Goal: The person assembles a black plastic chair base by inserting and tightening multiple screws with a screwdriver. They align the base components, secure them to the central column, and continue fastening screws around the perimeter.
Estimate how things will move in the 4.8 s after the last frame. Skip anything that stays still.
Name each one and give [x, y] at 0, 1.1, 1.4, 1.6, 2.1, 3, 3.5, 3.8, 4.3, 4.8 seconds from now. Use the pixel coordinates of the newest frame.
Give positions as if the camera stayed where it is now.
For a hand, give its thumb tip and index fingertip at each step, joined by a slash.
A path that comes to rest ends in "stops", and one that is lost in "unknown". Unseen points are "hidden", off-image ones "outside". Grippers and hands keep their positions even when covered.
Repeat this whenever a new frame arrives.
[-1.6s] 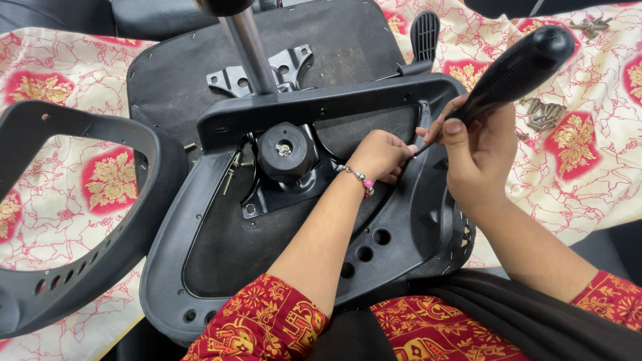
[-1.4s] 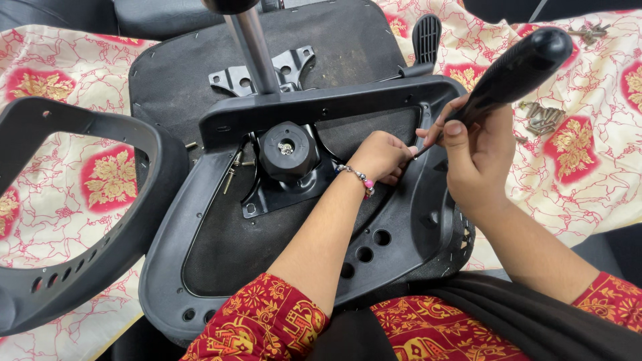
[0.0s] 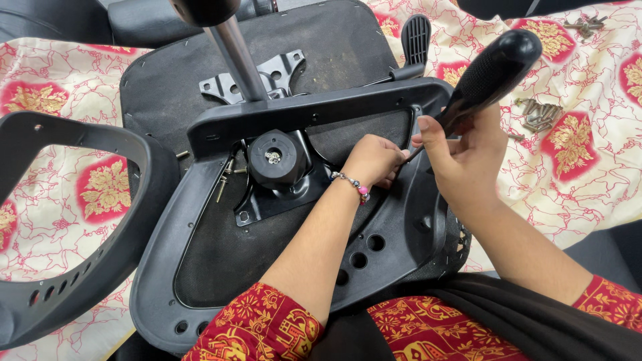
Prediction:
black-handled screwdriver: [469, 94] [466, 95] [464, 87] [471, 84] [466, 79] [469, 91] [455, 90] [455, 91] [458, 93] [464, 89]
left hand: [408, 153]/[404, 164] [409, 152]/[400, 167] [409, 154]/[403, 166] [409, 166]/[407, 168] [414, 170]/[397, 173] [415, 170]/[392, 179] [414, 169]/[392, 175] [415, 169]/[394, 177] [414, 168]/[397, 174] [417, 165]/[398, 172]
right hand: [425, 119]/[451, 98] [426, 122]/[427, 120] [421, 110]/[427, 113] [425, 108]/[430, 111] [449, 102]/[432, 84] [422, 111]/[438, 107] [440, 117]/[422, 111] [430, 119]/[422, 113] [417, 112]/[433, 103] [449, 113]/[431, 102]

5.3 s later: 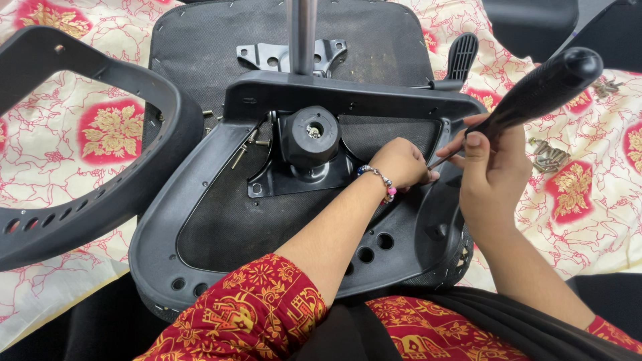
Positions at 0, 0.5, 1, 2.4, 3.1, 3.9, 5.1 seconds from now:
right hand: [473, 130]/[473, 121] [463, 126]/[474, 129] [504, 126]/[473, 114] [467, 119]/[478, 119] [475, 131]/[464, 123] [468, 118]/[468, 138] [481, 121]/[472, 118]

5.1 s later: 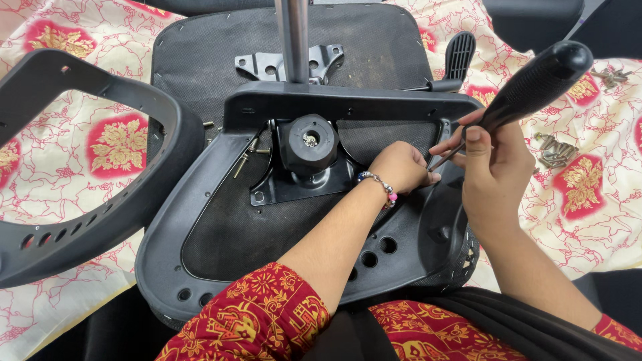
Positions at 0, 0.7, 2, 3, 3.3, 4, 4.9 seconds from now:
black-handled screwdriver: [505, 106] [486, 103] [498, 112] [542, 147] [539, 153] [549, 157] [562, 166]
left hand: [438, 179]/[416, 185] [439, 178]/[415, 184] [439, 178]/[417, 180] [442, 173]/[430, 177] [440, 172]/[426, 182] [443, 155]/[427, 158] [457, 128]/[447, 134]
right hand: [474, 125]/[466, 120] [449, 121]/[455, 118] [461, 93]/[460, 135] [514, 108]/[499, 149] [507, 116]/[488, 152] [533, 121]/[495, 159] [549, 120]/[518, 144]

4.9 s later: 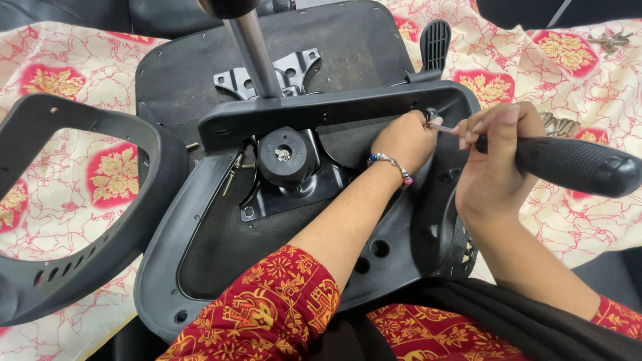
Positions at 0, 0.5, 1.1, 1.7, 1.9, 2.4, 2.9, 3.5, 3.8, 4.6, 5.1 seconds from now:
black-handled screwdriver: [534, 155] [535, 156] [537, 162] [527, 167] [518, 174] [448, 204] [423, 214] [421, 216] [419, 218] [414, 213] [417, 212]
left hand: [438, 120]/[430, 125] [436, 121]/[427, 125] [430, 163]/[426, 143] [391, 157]/[389, 153] [349, 153]/[350, 141] [294, 165]/[285, 149] [273, 165]/[272, 159] [262, 164]/[269, 163] [262, 155]/[263, 162] [264, 161]/[266, 161] [263, 169]/[274, 164]
right hand: [512, 110]/[488, 136] [514, 111]/[486, 138] [512, 121]/[481, 145] [528, 142]/[457, 134] [501, 134]/[448, 135] [407, 165]/[399, 148] [383, 180]/[376, 165] [379, 182]/[368, 174] [377, 182]/[366, 175] [372, 182]/[360, 173] [373, 179]/[361, 172]

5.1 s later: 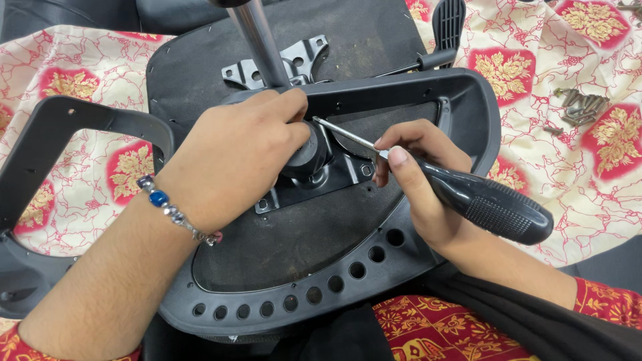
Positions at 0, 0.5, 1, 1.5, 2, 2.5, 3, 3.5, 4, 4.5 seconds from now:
left hand: [283, 147]/[294, 142] [295, 154]/[287, 146] [295, 144]/[292, 136] [287, 137]/[289, 141] [291, 144]/[284, 151] [289, 147]/[284, 152] [278, 152]/[287, 143] [292, 142]/[287, 148] [291, 140]/[288, 143] [277, 143]/[288, 136]

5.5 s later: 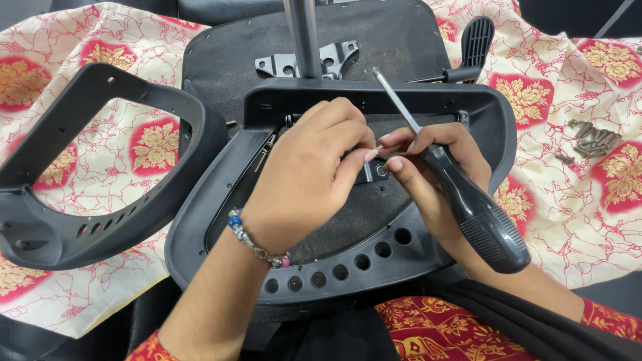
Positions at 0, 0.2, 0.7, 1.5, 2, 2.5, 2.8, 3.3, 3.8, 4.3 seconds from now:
black-handled screwdriver: [456, 183] [462, 186] [468, 195] [563, 175] [571, 211] [588, 222] [585, 210] [566, 203] [384, 196] [371, 193]
small silver screw: [379, 149] [388, 152] [398, 171] [459, 180] [459, 180] hidden hidden hidden hidden hidden
left hand: [369, 155]/[365, 151] [381, 157]/[377, 156] [390, 165]/[390, 165] [375, 191]/[376, 189] [398, 188]/[392, 177] [438, 162]/[441, 159] [445, 159]/[447, 157] [415, 176]/[412, 167] [304, 217]/[296, 204] [302, 215]/[295, 202]
right hand: [392, 161]/[412, 146] [397, 163]/[413, 152] [408, 165]/[415, 163] [582, 169]/[514, 159] [545, 196]/[553, 190] [548, 179]/[566, 184] [543, 167]/[555, 170] [497, 163]/[480, 180] [388, 210]/[377, 190] [372, 209]/[365, 185]

